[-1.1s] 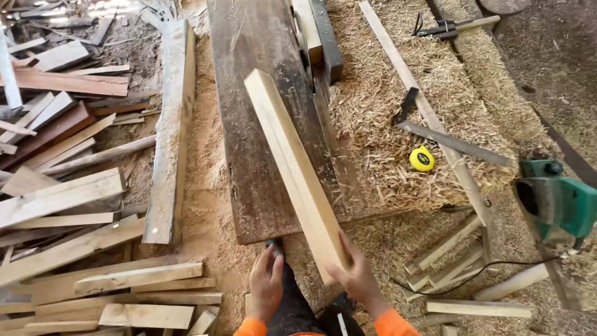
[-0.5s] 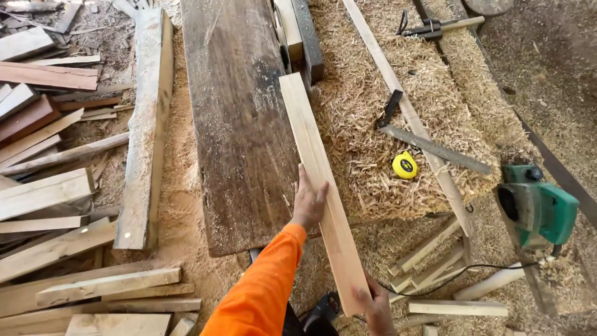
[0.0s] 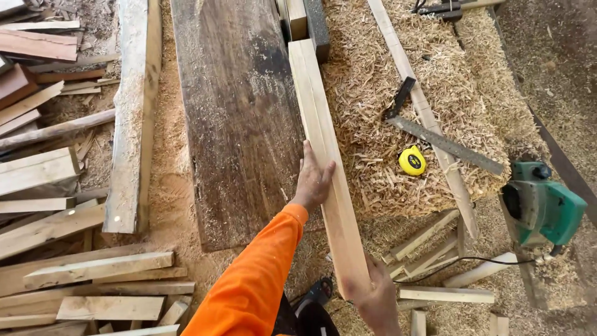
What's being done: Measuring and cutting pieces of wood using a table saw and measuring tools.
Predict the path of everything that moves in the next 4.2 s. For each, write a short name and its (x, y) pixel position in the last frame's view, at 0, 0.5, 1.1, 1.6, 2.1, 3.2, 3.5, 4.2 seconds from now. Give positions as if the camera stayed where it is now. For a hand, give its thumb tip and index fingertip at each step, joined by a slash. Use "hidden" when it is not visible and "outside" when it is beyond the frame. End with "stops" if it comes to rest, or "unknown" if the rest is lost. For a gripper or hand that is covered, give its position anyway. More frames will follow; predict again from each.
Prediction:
long pale wooden board: (329, 170) (324, 155) (319, 120) (315, 88) (299, 57) (284, 22) (283, 18) outside
pale wooden piece: (296, 15) (296, 15) outside hidden hidden hidden hidden hidden
left hand: (331, 162)/(302, 141) (329, 153)/(299, 133) (326, 118)/(297, 103) (324, 85)/(297, 73) (323, 115)/(302, 98) (312, 93)/(303, 85) (309, 89)/(301, 80) (312, 81)/(302, 69)
right hand: (344, 276)/(365, 251) (331, 265)/(352, 232) (330, 223)/(347, 192) (328, 181)/(345, 153) (317, 133)/(334, 113) (309, 100)/(322, 76) (303, 94)/(319, 71) (312, 92)/(320, 61)

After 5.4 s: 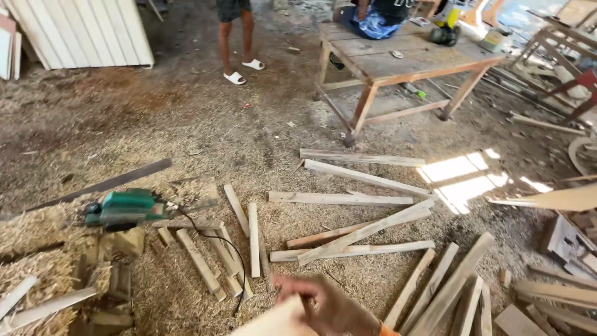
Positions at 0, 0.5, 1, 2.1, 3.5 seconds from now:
long pale wooden board: (272, 323) outside outside outside outside

